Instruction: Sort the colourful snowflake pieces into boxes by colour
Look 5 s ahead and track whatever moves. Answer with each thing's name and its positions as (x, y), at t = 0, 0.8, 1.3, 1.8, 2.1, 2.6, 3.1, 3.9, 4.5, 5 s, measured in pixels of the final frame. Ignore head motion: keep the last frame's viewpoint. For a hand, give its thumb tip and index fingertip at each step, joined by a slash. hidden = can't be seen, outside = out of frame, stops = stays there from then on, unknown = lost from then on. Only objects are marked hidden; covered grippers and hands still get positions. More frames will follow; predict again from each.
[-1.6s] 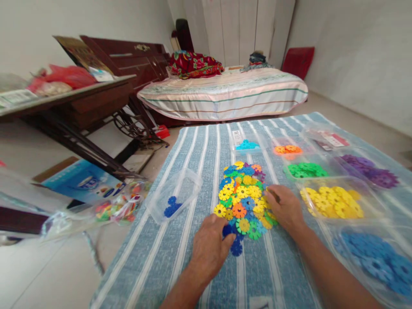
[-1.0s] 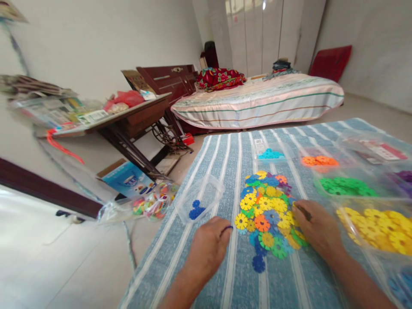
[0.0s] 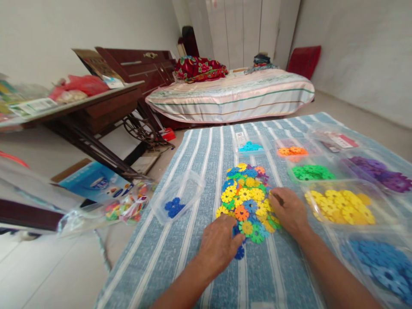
dark blue snowflake piece: (236, 230) (220, 224) hidden hidden hidden hidden hidden hidden hidden hidden
dark blue snowflake piece: (240, 238) (240, 238) (240, 238) (239, 235) (239, 235) (209, 217) hidden hidden hidden hidden
left hand: (240, 235)/(236, 232) (218, 223)/(215, 228) (167, 204)/(168, 204) (240, 240)/(237, 239) (241, 240)/(240, 240) (207, 218)/(204, 225) (164, 204)/(164, 208) (236, 257)/(235, 262) (169, 201)/(169, 202) (248, 241)/(246, 234)

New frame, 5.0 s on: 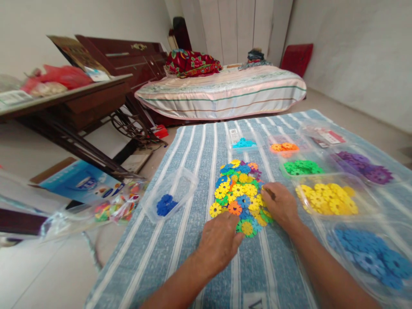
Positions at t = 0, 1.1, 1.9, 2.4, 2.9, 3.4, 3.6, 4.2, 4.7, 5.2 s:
large green snowflake piece: (246, 227) (246, 227) (246, 227) (248, 226) (250, 226) (252, 225) (260, 239) (260, 244) stops
dark blue snowflake piece: hidden hidden hidden hidden hidden hidden hidden (243, 236) (240, 241) (195, 203)
left hand: (241, 236)/(239, 229) (251, 187)/(249, 186) (244, 228)/(243, 230) (251, 233)/(247, 238) (284, 194)/(290, 199) (252, 234)/(249, 228) (260, 248)/(258, 242) (241, 250)/(243, 235) (239, 247)/(240, 238) (196, 208)/(194, 200)

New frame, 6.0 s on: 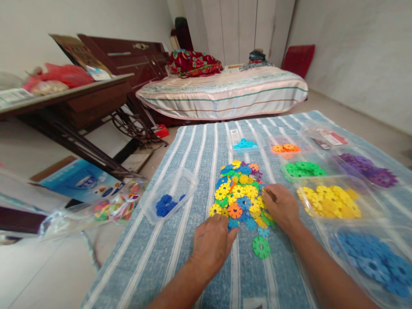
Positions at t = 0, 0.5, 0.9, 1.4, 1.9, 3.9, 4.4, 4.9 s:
light blue snowflake piece: (232, 223) (231, 230) (223, 169) hidden hidden hidden hidden hidden
left hand: (235, 229)/(229, 227) (229, 238)/(225, 238) (227, 173)/(224, 171) (214, 152)/(213, 155) (177, 203)/(182, 198) unknown

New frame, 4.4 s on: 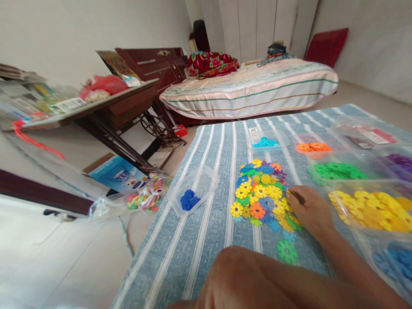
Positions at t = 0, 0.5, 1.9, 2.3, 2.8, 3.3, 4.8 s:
orange snowflake piece: (257, 210) (257, 210) hidden (257, 209) (257, 206) (307, 130) hidden

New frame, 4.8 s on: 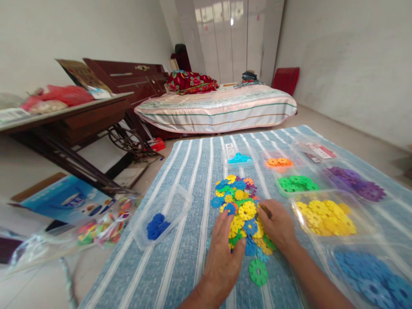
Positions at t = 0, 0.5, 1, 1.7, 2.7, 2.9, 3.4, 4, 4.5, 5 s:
dark blue snowflake piece: hidden (218, 233) (220, 237) (222, 243) hidden hidden hidden hidden hidden hidden
left hand: (239, 240)/(232, 216) (247, 274)/(239, 238) (236, 251)/(229, 226) (218, 247)/(224, 234) (159, 223)/(162, 227) (152, 226)/(156, 229) (217, 257)/(214, 266) (233, 269)/(232, 268) (238, 272)/(238, 268) (239, 272)/(239, 267)

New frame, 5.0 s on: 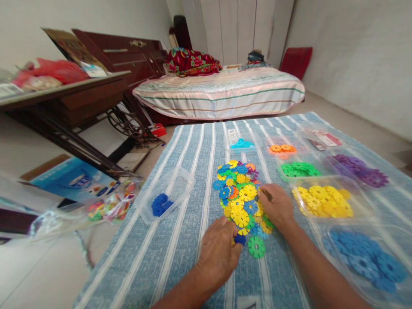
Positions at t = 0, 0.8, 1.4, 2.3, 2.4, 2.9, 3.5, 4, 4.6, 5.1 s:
yellow snowflake piece: hidden hidden hidden hidden hidden (233, 212) (235, 208) (297, 192) hidden hidden
left hand: (237, 245)/(237, 241) (160, 199)/(156, 209) (222, 242)/(219, 245) (282, 191)/(285, 192) (262, 197)/(262, 200) (235, 220)/(234, 214) (237, 217)/(230, 215) (289, 185)/(287, 181) (241, 222)/(243, 217) (242, 216)/(237, 219)

